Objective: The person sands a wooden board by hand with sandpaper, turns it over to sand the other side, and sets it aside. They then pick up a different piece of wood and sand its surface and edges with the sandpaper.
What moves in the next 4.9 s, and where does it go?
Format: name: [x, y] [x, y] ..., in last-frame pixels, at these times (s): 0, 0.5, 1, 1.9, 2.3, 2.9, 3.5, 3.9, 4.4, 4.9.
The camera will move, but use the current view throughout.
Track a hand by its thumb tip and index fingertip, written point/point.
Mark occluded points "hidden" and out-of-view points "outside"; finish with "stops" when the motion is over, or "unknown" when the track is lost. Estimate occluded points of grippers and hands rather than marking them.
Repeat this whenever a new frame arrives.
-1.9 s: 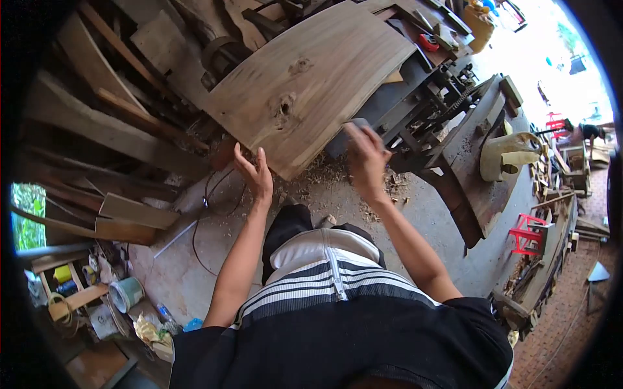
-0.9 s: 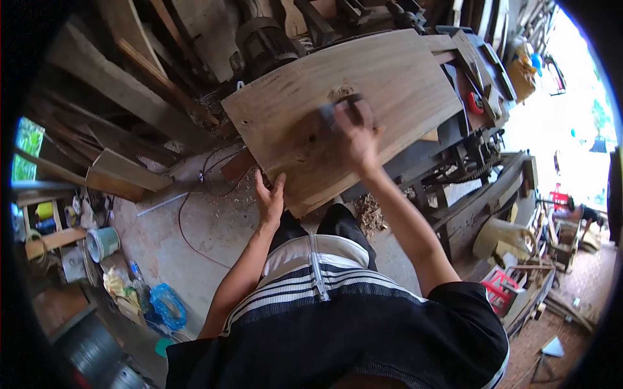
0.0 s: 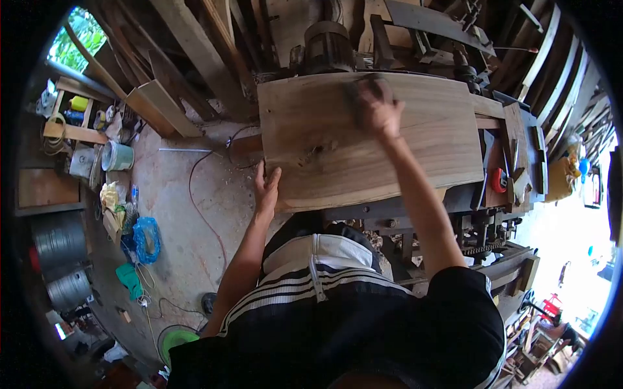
wide wooden board with knots: [370, 141] [372, 136] [371, 136] [383, 143] [385, 144] [381, 140] [374, 143] [272, 50] [117, 135] [168, 143]
dark folded sandpaper: [368, 95] [350, 84] [430, 97] [454, 164] [492, 175] [505, 164] stops
left hand: [278, 167]/[268, 156] [280, 167]/[271, 157] [278, 167]/[269, 158] [278, 166]/[261, 159] [278, 167]/[264, 157] [278, 193]/[264, 185] [249, 180]/[259, 175] [100, 188]/[121, 129] [71, 183]/[82, 156] [84, 134]/[85, 102]
right hand: [366, 109]/[361, 88] [362, 95]/[354, 77] [430, 104]/[434, 88] [444, 176]/[452, 155] [479, 177]/[487, 162] [477, 158]/[484, 149] [490, 148]/[486, 158] [446, 162]/[425, 157] [349, 174]/[425, 138] [277, 212]/[251, 183]

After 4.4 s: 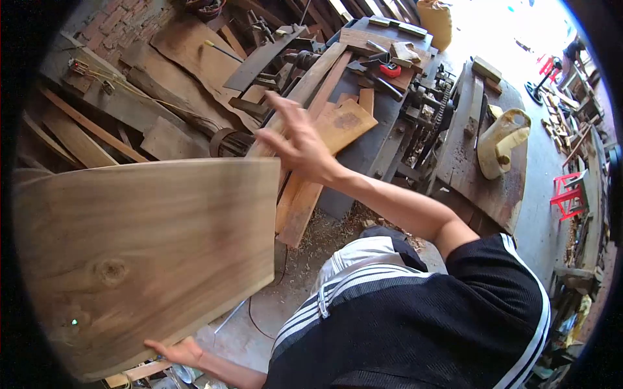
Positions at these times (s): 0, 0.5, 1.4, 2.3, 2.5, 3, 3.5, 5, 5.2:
wide wooden board with knots: [151, 258] [184, 232] [292, 163] [290, 170] [286, 166] [290, 160] hidden [279, 157] [276, 158]
dark folded sandpaper: [379, 58] [379, 58] [379, 58] [379, 58] [379, 58] [366, 63] [331, 100] [316, 95] [313, 96]
left hand: [141, 339]/[140, 324] [128, 283]/[116, 268] [268, 126]/[258, 116] [249, 141]/[241, 138] [249, 141]/[241, 136] [256, 136]/[250, 128] unknown
right hand: [258, 142]/[271, 99] [280, 222]/[258, 234] [311, 203]/[306, 204] [360, 105]/[355, 109] [381, 67]/[379, 53] [371, 71]/[366, 62] [341, 113]/[330, 98] [322, 103]/[311, 93] [320, 103]/[308, 93]

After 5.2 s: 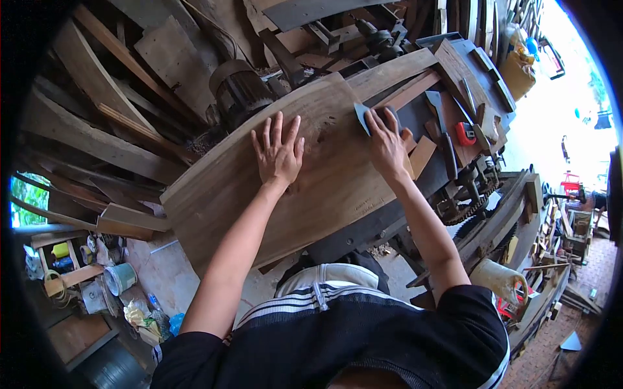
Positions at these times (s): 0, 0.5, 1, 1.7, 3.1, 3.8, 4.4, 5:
dark folded sandpaper: [373, 119] [345, 86] [338, 74] [345, 71] [344, 72] [349, 88] [282, 89] [329, 72]
left hand: [300, 139]/[297, 117] [300, 139]/[297, 117] [300, 139]/[296, 117] [300, 139]/[296, 117] [301, 139]/[297, 116] [301, 140]/[297, 117] [302, 148]/[304, 134] [299, 145]/[304, 128]
right hand: [375, 133]/[369, 110] [349, 103]/[341, 82] [343, 92]/[335, 71] [347, 87]/[340, 69] [342, 81]/[339, 72] [352, 99]/[343, 79] [284, 111]/[276, 103] [332, 86]/[320, 73]

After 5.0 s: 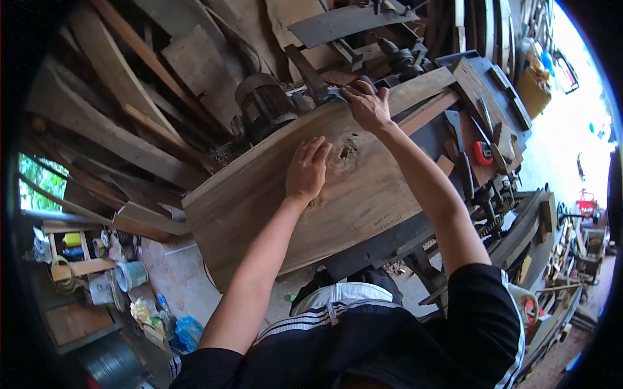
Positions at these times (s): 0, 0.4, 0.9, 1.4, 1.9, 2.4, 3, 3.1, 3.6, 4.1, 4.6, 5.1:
wide wooden board with knots: [304, 194] [290, 197] [310, 199] [314, 203] [308, 198] [307, 200] [310, 205] [310, 206] [305, 206] [307, 202] [299, 208] [287, 214]
dark folded sandpaper: [352, 90] [407, 156] [426, 212] [426, 202] [421, 179] [413, 153] [405, 212] [388, 213] [420, 190] [453, 197] [411, 142] [454, 143]
left hand: [322, 160]/[327, 144] [321, 159]/[326, 146] [327, 158]/[330, 146] [355, 195]/[364, 175] [356, 197]/[364, 177] [354, 197]/[363, 178] [356, 197]/[364, 178] [355, 196]/[364, 178] [357, 201]/[363, 180] [353, 198]/[356, 180] [261, 226]/[255, 213] [204, 249]/[199, 249]
right hand: [355, 104]/[344, 91] [393, 166]/[392, 145] [422, 232]/[428, 218] [425, 225]/[431, 205] [422, 202]/[420, 187] [414, 187]/[411, 176] [394, 238]/[416, 220] [385, 243]/[406, 224] [408, 219]/[429, 204] [447, 214]/[460, 201] [404, 159]/[408, 138] [383, 139]/[391, 132]

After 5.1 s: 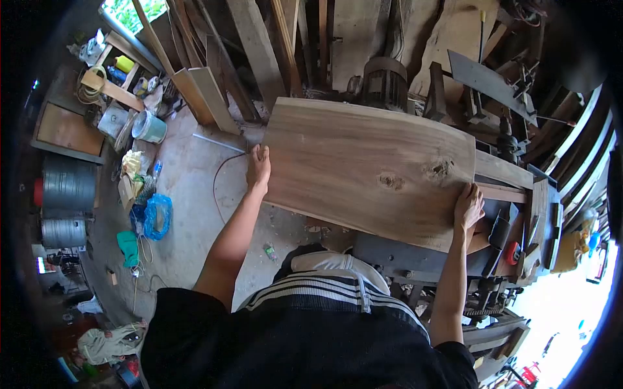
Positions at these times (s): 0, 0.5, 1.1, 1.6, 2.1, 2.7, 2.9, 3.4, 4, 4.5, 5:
wide wooden board with knots: [370, 175] [370, 174] [369, 196] [399, 221] [400, 234] [447, 242] [411, 256] [391, 244] [398, 218] [391, 194] [392, 192]
left hand: [266, 148]/[256, 145] [264, 147]/[268, 147] [234, 154]/[254, 154] [231, 136]/[251, 134] [242, 138]/[257, 136] [225, 84]/[247, 83] [212, 64]/[225, 73] [283, 126]/[292, 124] [307, 114]/[311, 119] [296, 130]/[298, 135] [292, 140]/[298, 144]
right hand: [468, 184]/[474, 184] [470, 182]/[475, 185] [500, 235]/[500, 232] [509, 283]/[506, 275] [494, 273]/[489, 268] [535, 316]/[538, 291] [510, 308]/[518, 291] [475, 293]/[489, 272] [479, 251]/[485, 243] [489, 201]/[494, 198] [484, 193]/[491, 193]

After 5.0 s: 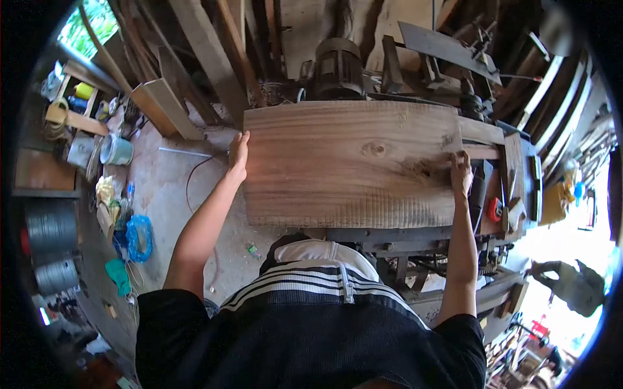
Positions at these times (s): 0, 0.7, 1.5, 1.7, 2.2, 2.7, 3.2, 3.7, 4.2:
left hand: [249, 132]/[256, 136] [251, 131]/[253, 131] [253, 134]/[255, 134] [250, 133]/[250, 135] [250, 133]/[250, 136] [251, 133]/[249, 134] [249, 133]/[248, 135] [251, 135]/[247, 136] [239, 137]/[240, 134]
right hand: [453, 154]/[461, 153] [435, 162]/[447, 150] stops

